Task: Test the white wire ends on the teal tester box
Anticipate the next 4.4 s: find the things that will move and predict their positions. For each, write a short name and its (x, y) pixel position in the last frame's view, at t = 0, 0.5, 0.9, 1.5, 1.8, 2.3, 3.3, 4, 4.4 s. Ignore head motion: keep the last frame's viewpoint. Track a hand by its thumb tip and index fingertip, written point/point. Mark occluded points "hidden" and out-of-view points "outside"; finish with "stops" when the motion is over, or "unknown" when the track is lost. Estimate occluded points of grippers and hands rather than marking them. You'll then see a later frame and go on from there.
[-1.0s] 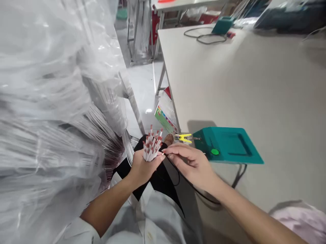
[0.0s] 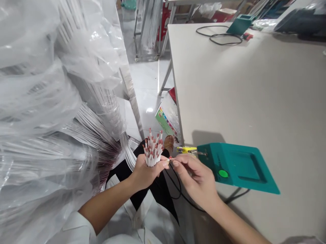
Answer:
bundle of white wires with red tips: (153, 151) (155, 151) (149, 144) (156, 152) (155, 149) (161, 157) (167, 141) (172, 143) (172, 143)
left hand: (169, 161)/(167, 167) (171, 168)/(166, 171) (165, 157)/(164, 161) (169, 162)/(170, 168) (171, 160)/(171, 164) (171, 165)/(173, 172) (181, 153)/(179, 143) (181, 155)/(180, 151) (180, 156)/(178, 147)
right hand: (176, 163)/(174, 164) (171, 165)/(168, 169) (169, 157)/(165, 157) (175, 161)/(169, 158) (184, 169)/(175, 169) (181, 166)/(174, 164) (202, 150)/(199, 154) (201, 152)/(199, 153) (194, 155)/(189, 140)

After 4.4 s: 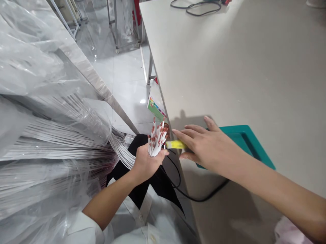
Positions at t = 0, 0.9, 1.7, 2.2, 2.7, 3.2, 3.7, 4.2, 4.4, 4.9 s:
bundle of white wires with red tips: (157, 140) (160, 178) (151, 161) (141, 151) (145, 154) (148, 156) (142, 154) (134, 158) (132, 155) (140, 156)
left hand: (167, 152)/(165, 142) (166, 194)/(169, 190) (168, 179)/(163, 180) (157, 160)/(158, 165) (158, 160)/(159, 161) (160, 165)/(160, 168) (158, 166)/(159, 166) (150, 171)/(151, 174) (148, 167)/(150, 170) (153, 163)/(156, 169)
right hand: (181, 148)/(174, 132) (184, 159)/(177, 150) (174, 172)/(167, 169) (167, 170)/(167, 176) (165, 166)/(162, 171) (163, 159)/(163, 166) (167, 160)/(161, 158) (154, 168)/(152, 168) (152, 165)/(150, 166) (158, 160)/(154, 161)

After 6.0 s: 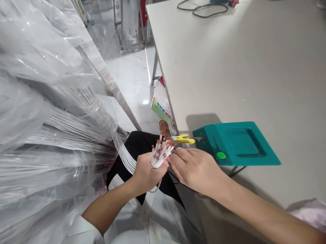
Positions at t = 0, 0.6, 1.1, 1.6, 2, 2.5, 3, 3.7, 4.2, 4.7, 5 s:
bundle of white wires with red tips: (160, 154) (158, 150) (153, 142) (157, 134) (164, 133) (159, 136) (146, 144) (145, 143) (151, 148) (145, 145) (151, 148)
left hand: (166, 162)/(167, 167) (168, 161)/(168, 167) (166, 152)/(165, 142) (175, 144)/(170, 135) (177, 145)/(174, 138) (173, 148)/(170, 139) (165, 155)/(164, 156) (158, 153)/(160, 154) (165, 162)/(164, 160) (157, 151)/(158, 151) (160, 154)/(162, 157)
right hand: (171, 159)/(175, 163) (173, 157)/(169, 155) (192, 151)/(185, 147) (191, 138)/(193, 141) (191, 136)/(193, 139) (183, 144)/(181, 131) (170, 154)/(162, 151) (180, 147)/(177, 137) (160, 153)/(160, 158) (157, 157)/(153, 159) (162, 153)/(160, 152)

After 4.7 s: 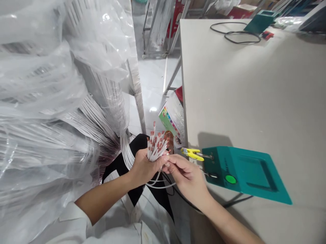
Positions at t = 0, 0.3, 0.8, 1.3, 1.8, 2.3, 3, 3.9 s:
bundle of white wires with red tips: (157, 147) (162, 152) (154, 150) (156, 156) (151, 151) (156, 156) stops
left hand: (169, 155)/(168, 156) (171, 160)/(171, 162) (171, 161)/(168, 167) (171, 172)/(168, 175) (168, 163)/(166, 168) (167, 164)/(166, 169) (170, 165)/(168, 171) (166, 167)/(166, 167)
right hand: (168, 162)/(163, 162) (173, 159)/(171, 157) (175, 158)/(171, 160) (172, 170)/(170, 171) (170, 161)/(167, 161) (175, 165)/(168, 162) (176, 166)/(169, 163) (179, 167)/(174, 168)

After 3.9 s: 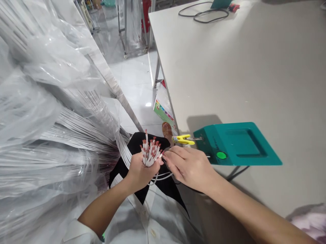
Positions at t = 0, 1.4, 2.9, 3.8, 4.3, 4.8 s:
bundle of white wires with red tips: (150, 152) (165, 136) (142, 145) (145, 146) (146, 152) (153, 154)
left hand: (159, 161)/(160, 161) (175, 146)/(174, 137) (157, 155)/(154, 155) (160, 151)/(159, 150) (156, 152)/(154, 150) (163, 160)/(164, 159)
right hand: (169, 158)/(166, 159) (187, 143)/(185, 132) (165, 153)/(159, 148) (159, 154)/(156, 154) (167, 151)/(162, 147) (166, 156)/(164, 159)

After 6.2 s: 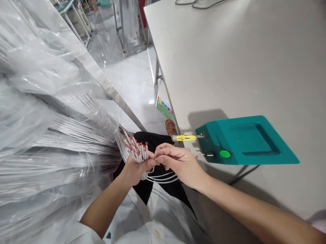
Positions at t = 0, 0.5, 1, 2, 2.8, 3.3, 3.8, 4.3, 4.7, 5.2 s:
bundle of white wires with red tips: (139, 151) (142, 153) (137, 150) (141, 154) (141, 153) (150, 155) (154, 138) (161, 133) (164, 134) (160, 134)
left hand: (156, 160)/(156, 162) (160, 157)/(160, 162) (153, 152)/(155, 156) (160, 155)/(160, 162) (156, 155)/(155, 159) (160, 162)/(159, 162) (169, 150)/(167, 139) (174, 144)/(172, 135) (174, 145)/(175, 137) (171, 145)/(170, 137)
right hand: (156, 157)/(154, 159) (164, 155)/(159, 157) (167, 149)/(161, 151) (161, 154)/(158, 158) (165, 156)/(165, 161) (165, 158)/(168, 162) (196, 138)/(187, 138) (195, 134)/(196, 142) (187, 141)/(185, 135) (186, 144)/(181, 131)

